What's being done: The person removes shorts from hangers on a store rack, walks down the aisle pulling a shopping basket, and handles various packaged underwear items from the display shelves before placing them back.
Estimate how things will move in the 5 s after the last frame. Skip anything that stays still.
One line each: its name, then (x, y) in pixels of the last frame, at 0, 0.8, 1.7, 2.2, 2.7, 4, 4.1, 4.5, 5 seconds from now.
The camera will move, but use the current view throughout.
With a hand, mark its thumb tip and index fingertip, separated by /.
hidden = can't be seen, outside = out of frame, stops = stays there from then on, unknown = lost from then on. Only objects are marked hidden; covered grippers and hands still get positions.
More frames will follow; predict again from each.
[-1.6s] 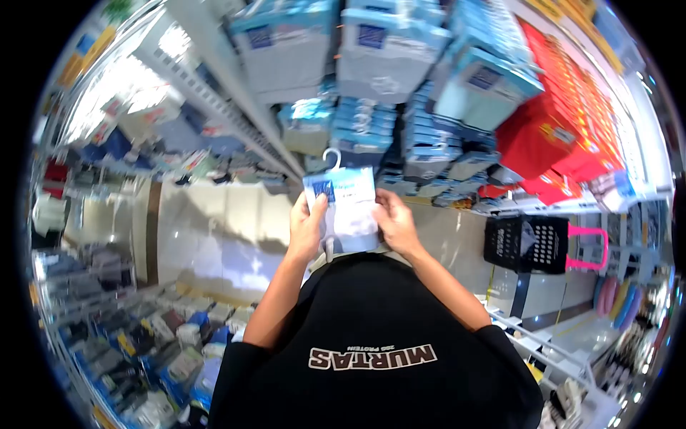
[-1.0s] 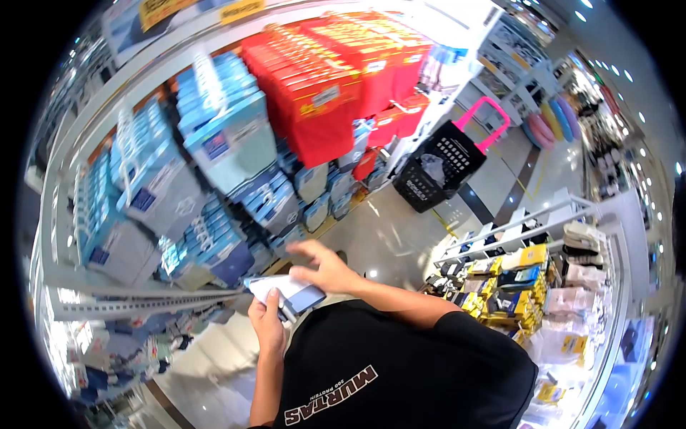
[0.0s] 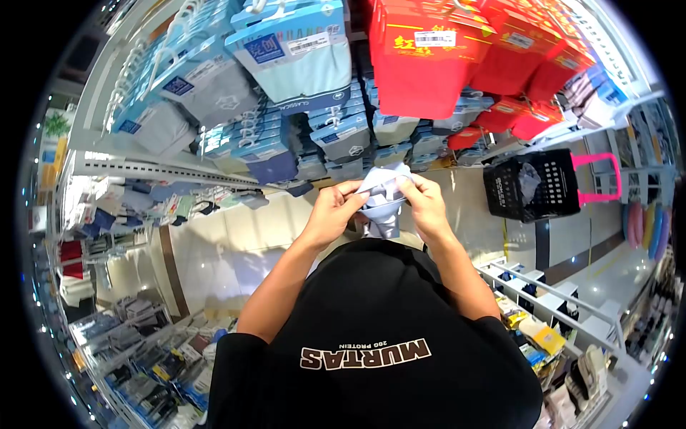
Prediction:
light gray underwear pack with blue header: (383, 193) (401, 190) (388, 198) (391, 200) (391, 199) (225, 171) stops
left hand: (367, 195)/(374, 188) (377, 187)/(378, 183) (400, 199)/(402, 190) (382, 190)/(404, 192) (387, 197)/(397, 193) (236, 221)/(244, 218) (236, 221)/(245, 217) (238, 210)/(245, 209) (237, 205)/(245, 203)
right hand: (399, 177)/(387, 183) (419, 187)/(413, 185) (399, 200)/(392, 198) (395, 207)/(400, 194) (394, 210)/(392, 203) (220, 171)/(230, 158) (217, 171)/(226, 157) (257, 174)/(270, 167) (260, 163)/(275, 155)

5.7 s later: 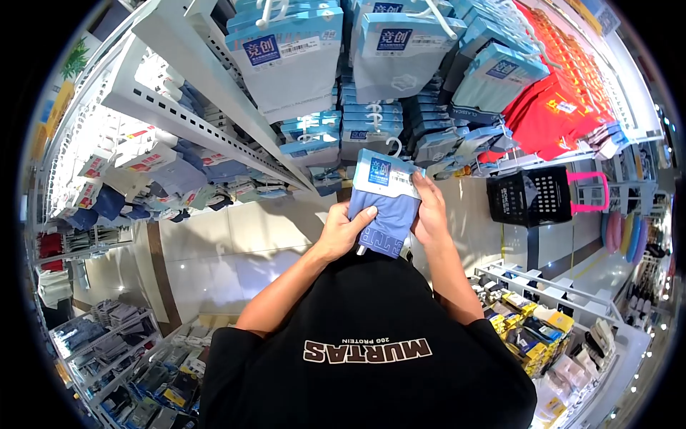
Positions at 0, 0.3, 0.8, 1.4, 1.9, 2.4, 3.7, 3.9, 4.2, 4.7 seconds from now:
blue underwear pack with blue header: (384, 203) (387, 198) (414, 210) (378, 164) (367, 157) stops
dark gray underwear pack with blue header: (436, 148) (436, 148) (436, 148) (436, 148) (436, 148) (436, 148) (462, 179) (468, 185) (476, 190) (502, 194)
left hand: (374, 211)/(380, 209) (384, 223)/(376, 212) (409, 250)/(419, 225) (362, 178)/(360, 174) (345, 175)/(344, 177) (300, 256)/(298, 259) (460, 177)/(450, 172) (467, 182)/(464, 180) (478, 187)/(472, 185) (518, 231)/(523, 202)
right hand: (417, 173)/(405, 171) (423, 172)/(405, 164) (408, 187)/(374, 188) (405, 141)/(401, 138) (394, 152)/(397, 150) (453, 151)/(468, 141) (487, 162)/(482, 158) (492, 174)/(487, 166) (501, 183)/(495, 172) (525, 176)/(499, 164)

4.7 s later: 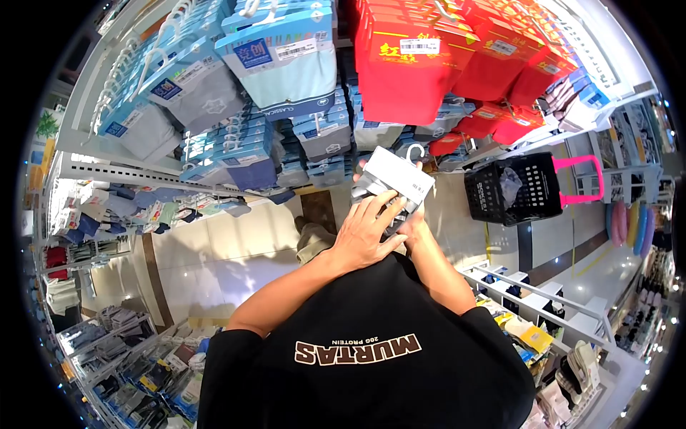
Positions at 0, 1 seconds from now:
dark gray underwear pack with blue header: (391, 191) (326, 165)
left hand: (403, 238)/(404, 200) (322, 169)/(308, 164)
right hand: (422, 164)/(375, 154) (340, 146)/(348, 137)

